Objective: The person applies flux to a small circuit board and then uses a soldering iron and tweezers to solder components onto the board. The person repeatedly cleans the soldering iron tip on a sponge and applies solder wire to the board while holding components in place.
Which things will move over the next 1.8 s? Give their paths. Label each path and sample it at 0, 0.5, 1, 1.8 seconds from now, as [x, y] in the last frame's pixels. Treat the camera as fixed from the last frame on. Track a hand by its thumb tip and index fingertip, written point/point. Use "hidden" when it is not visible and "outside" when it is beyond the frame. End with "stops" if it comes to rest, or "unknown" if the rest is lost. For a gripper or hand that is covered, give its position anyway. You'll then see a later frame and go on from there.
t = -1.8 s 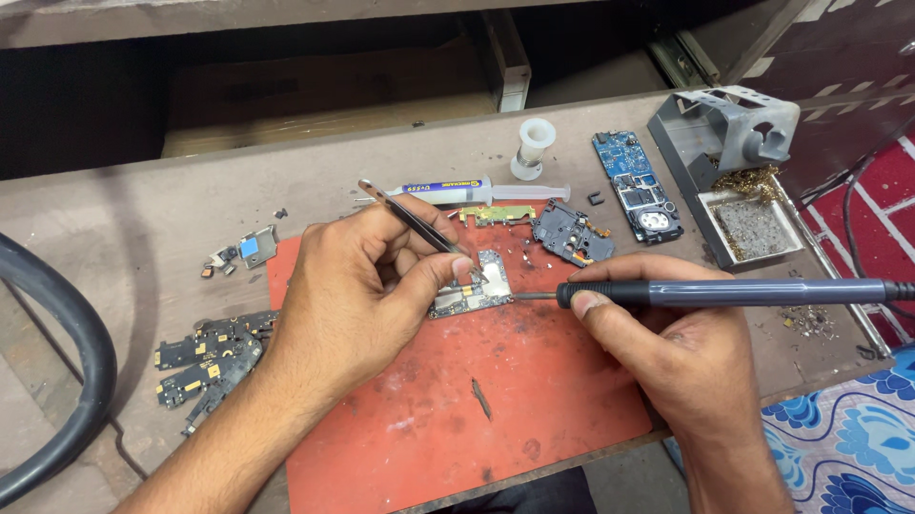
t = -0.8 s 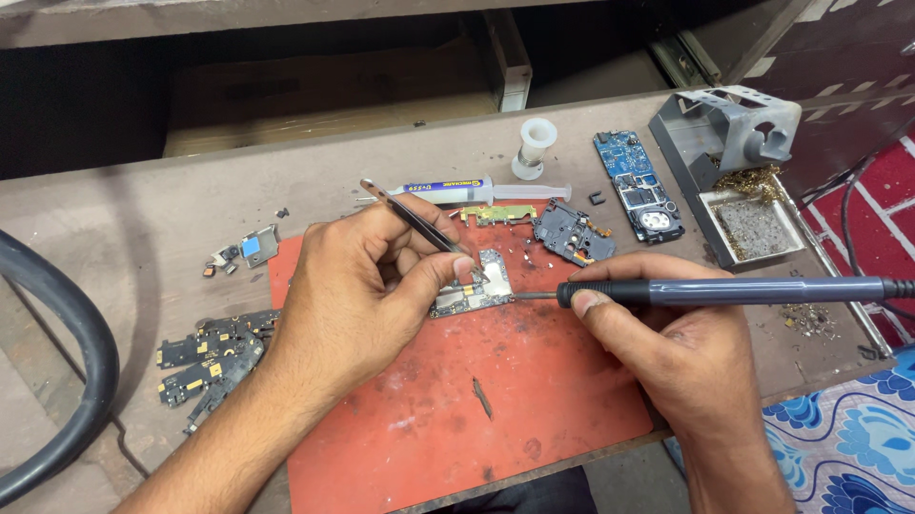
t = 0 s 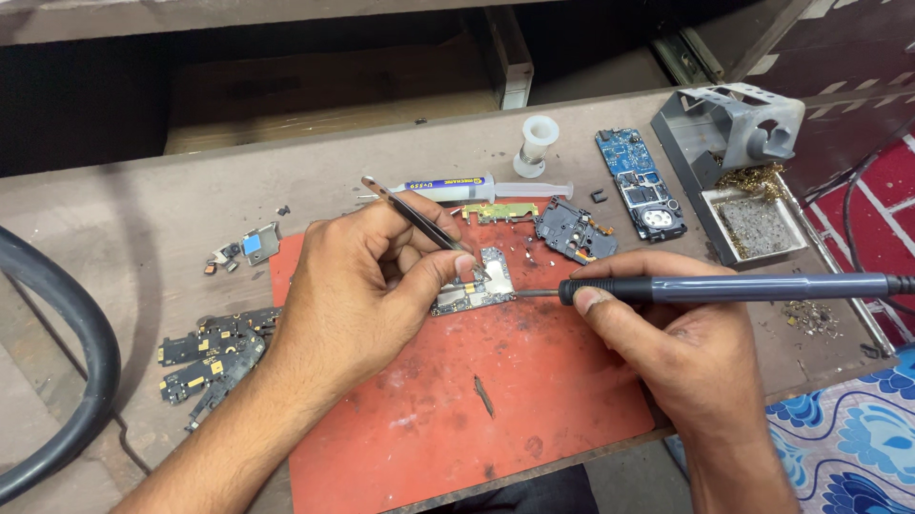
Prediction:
black tweezers: [426, 226] [425, 223] [375, 200] [374, 200]
left hand: [461, 259]/[451, 253] [460, 256]/[450, 250] [407, 235]/[401, 228] [407, 237]/[398, 231]

